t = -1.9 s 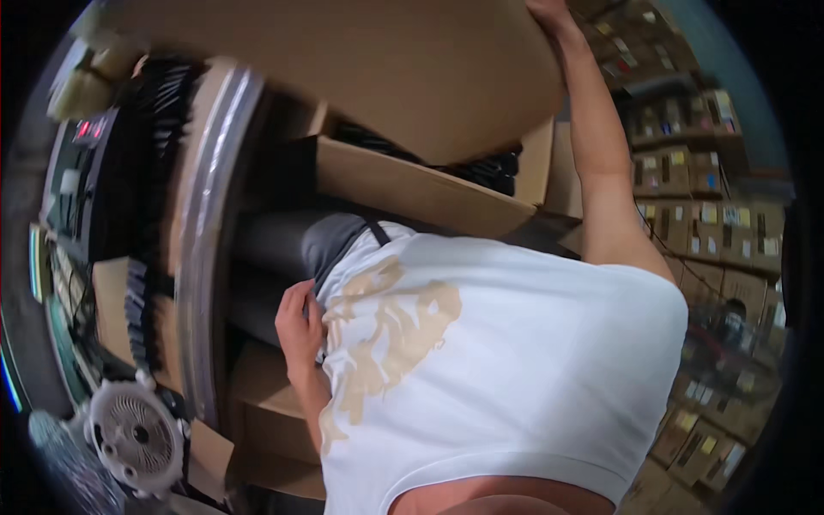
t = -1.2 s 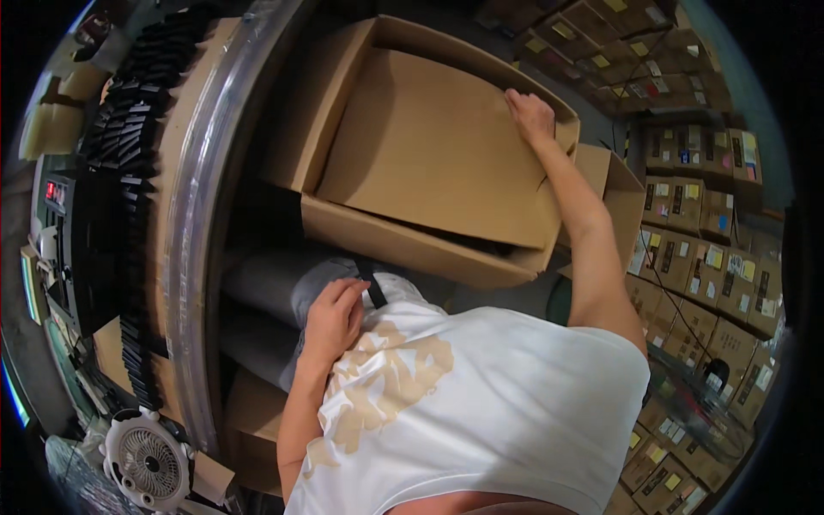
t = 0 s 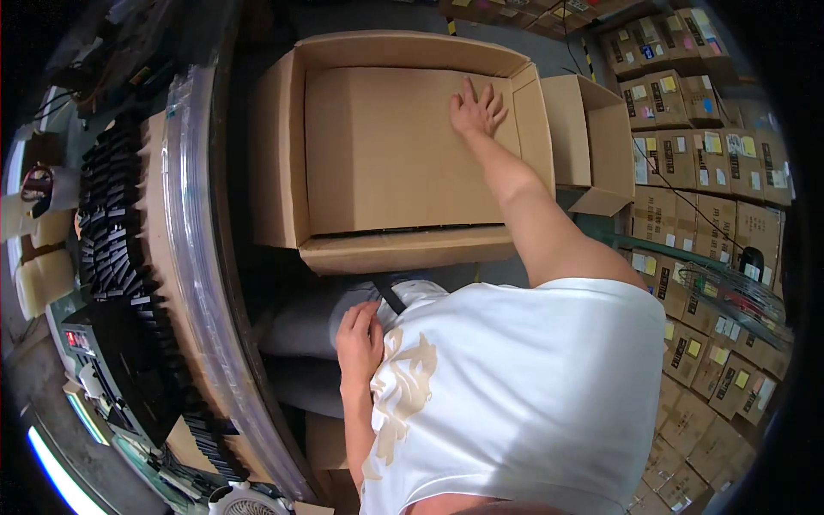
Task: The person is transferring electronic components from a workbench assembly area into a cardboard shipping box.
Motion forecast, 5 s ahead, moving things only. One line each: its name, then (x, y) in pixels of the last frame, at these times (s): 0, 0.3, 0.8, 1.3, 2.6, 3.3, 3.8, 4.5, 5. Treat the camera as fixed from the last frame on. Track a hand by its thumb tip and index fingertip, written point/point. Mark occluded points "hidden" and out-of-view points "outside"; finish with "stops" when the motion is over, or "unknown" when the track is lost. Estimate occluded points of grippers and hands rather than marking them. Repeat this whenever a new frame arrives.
flat cardboard divider sheet: (406, 152) (412, 153) (413, 156) (409, 147) (386, 163) stops
right hand: (458, 94)/(471, 76) (438, 93)/(452, 73) (358, 153)/(352, 129) (319, 148)/(315, 126) (138, 451)/(142, 454) (117, 167)/(112, 142) (136, 140)/(134, 108) stops

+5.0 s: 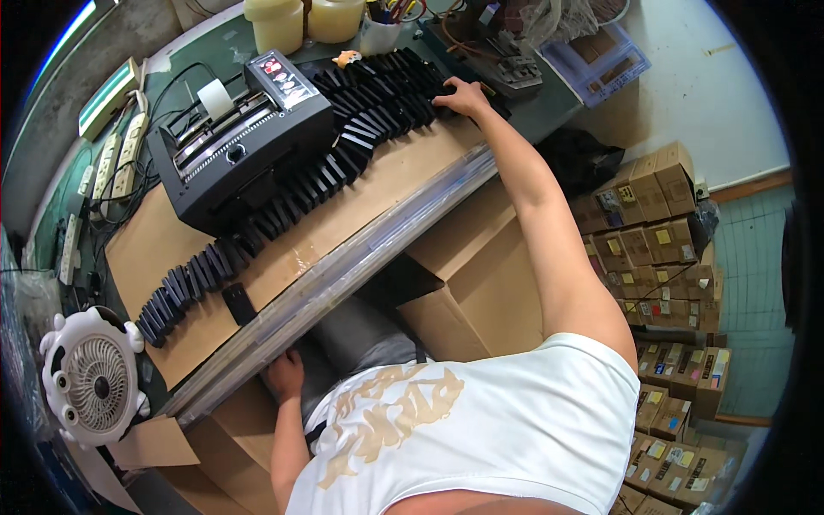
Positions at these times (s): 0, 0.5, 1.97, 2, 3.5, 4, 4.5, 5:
bunch of black electronic components: (456, 99) (459, 92) (510, 225) (510, 225) (509, 231) stops
right hand: (434, 101)/(446, 88) (451, 89)/(465, 79) (497, 236)/(520, 214) (496, 235)/(519, 213) (386, 109)/(409, 89) (387, 110)/(407, 86) (397, 120)/(410, 90) (404, 124)/(415, 99)

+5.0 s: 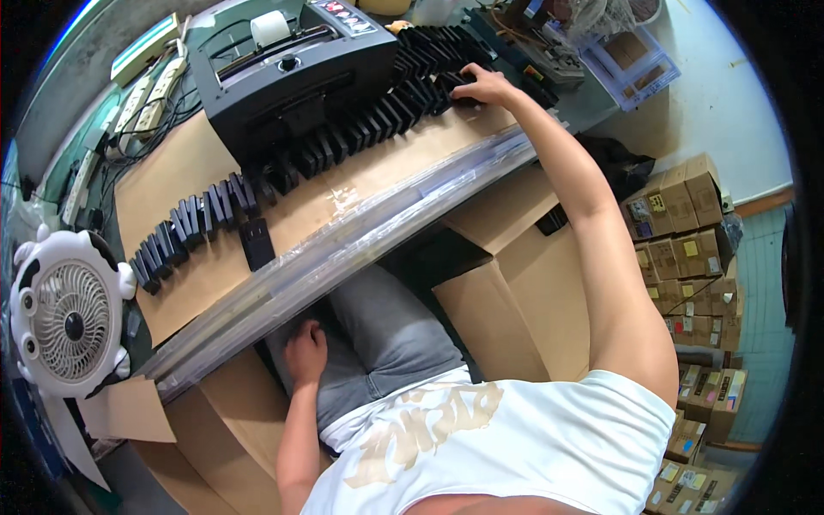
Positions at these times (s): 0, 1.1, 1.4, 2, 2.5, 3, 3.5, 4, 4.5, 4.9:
bunch of black electronic components: (462, 86) (523, 245) stops
single flat black component: (256, 243) (256, 243) (256, 243) (256, 243) (256, 243) (262, 231) (441, 92) (435, 80) hidden hidden
right hand: (454, 96)/(464, 76) (523, 260)/(529, 233) (518, 258)/(520, 230) (504, 251)/(537, 237) (517, 236)/(535, 216) (266, 238)/(260, 210) (441, 92)/(438, 79) (422, 76)/(439, 78) (414, 107)/(422, 76) (403, 90)/(411, 78)

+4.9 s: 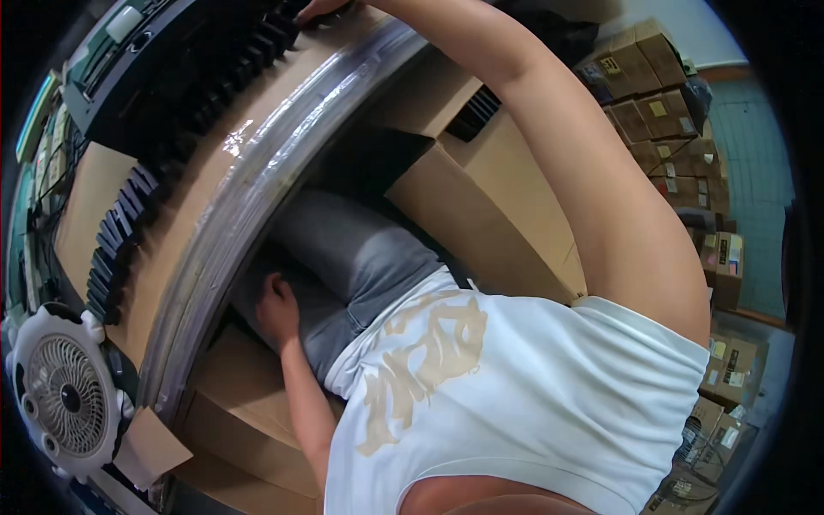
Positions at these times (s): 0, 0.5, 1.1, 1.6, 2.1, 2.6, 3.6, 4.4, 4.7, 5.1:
bunch of black electronic components: (322, 10) (379, 59) (465, 156) (454, 155) (454, 156) (453, 156) (454, 155) (458, 145) stops
right hand: (297, 16)/(304, 3) outside (462, 168)/(459, 142) (451, 173)/(452, 144) (470, 175)/(466, 156) (468, 175)/(459, 151) (468, 164)/(456, 144) (450, 179)/(454, 190) (458, 166)/(470, 175) (266, 58)/(269, 20)

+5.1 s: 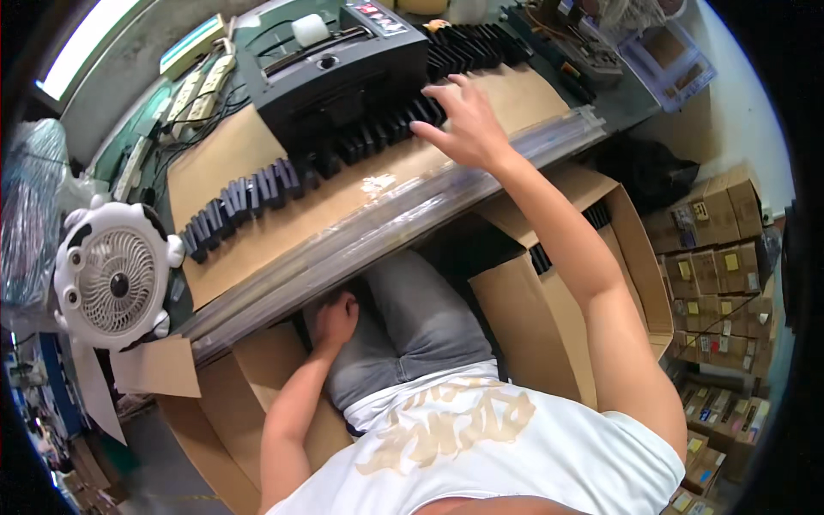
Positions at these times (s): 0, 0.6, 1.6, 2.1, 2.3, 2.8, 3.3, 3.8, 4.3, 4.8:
bunch of black electronic components: (418, 116) (408, 120) (418, 104) (609, 156) (639, 240) (590, 253) (598, 248) (595, 240) stops
left hand: (351, 306)/(350, 299) (356, 302)/(354, 297) (347, 305)/(346, 298) (343, 306)/(341, 301) (339, 305)/(340, 298) (331, 307)/(331, 302) (331, 306)/(332, 302) (332, 306)/(332, 303) (336, 307)/(337, 302) (339, 304)/(340, 299)
right hand: (420, 126)/(431, 93) (395, 123)/(418, 96) (400, 126)/(421, 98) (630, 164)/(603, 139) (652, 250)/(638, 220) (587, 267)/(596, 242) (588, 266)/(615, 241) (585, 254)/(611, 230) (584, 252)/(609, 226) (585, 244)/(613, 228)

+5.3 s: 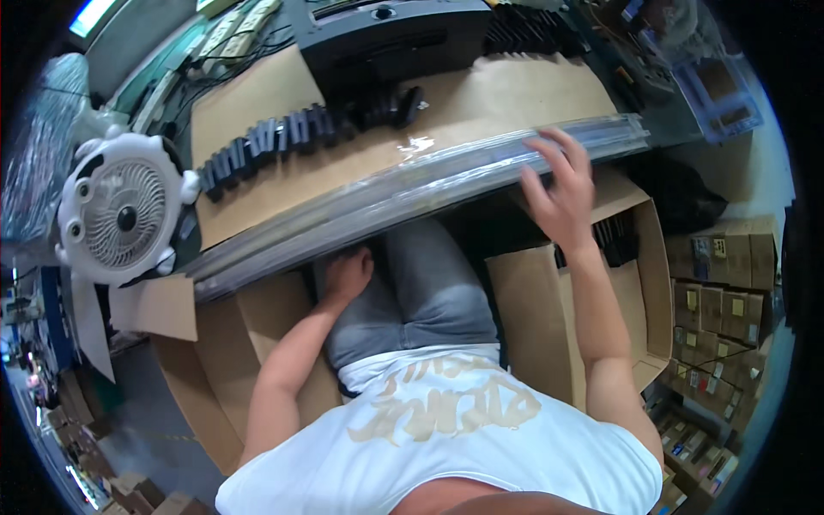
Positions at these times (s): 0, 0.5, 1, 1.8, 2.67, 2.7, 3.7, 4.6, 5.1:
bunch of black electronic components: (384, 109) (366, 110) (378, 112) (384, 119) (382, 126) (380, 125) (621, 274) (590, 274) (584, 256)
left hand: (367, 262)/(364, 257) (371, 251)/(368, 246) (369, 248)/(364, 243) (367, 247)/(361, 243) (368, 246)/(361, 238) (368, 247)/(362, 238) (352, 249)/(350, 243) (344, 257)/(346, 253) (347, 263)/(348, 255)
right hand: (532, 172)/(532, 144) (352, 117)/(391, 93) (361, 118)/(393, 90) (375, 140)/(388, 99) (368, 151)/(373, 108) (368, 151)/(373, 109) (613, 279)/(625, 258) (572, 290)/(595, 264) (568, 267)/(595, 247)

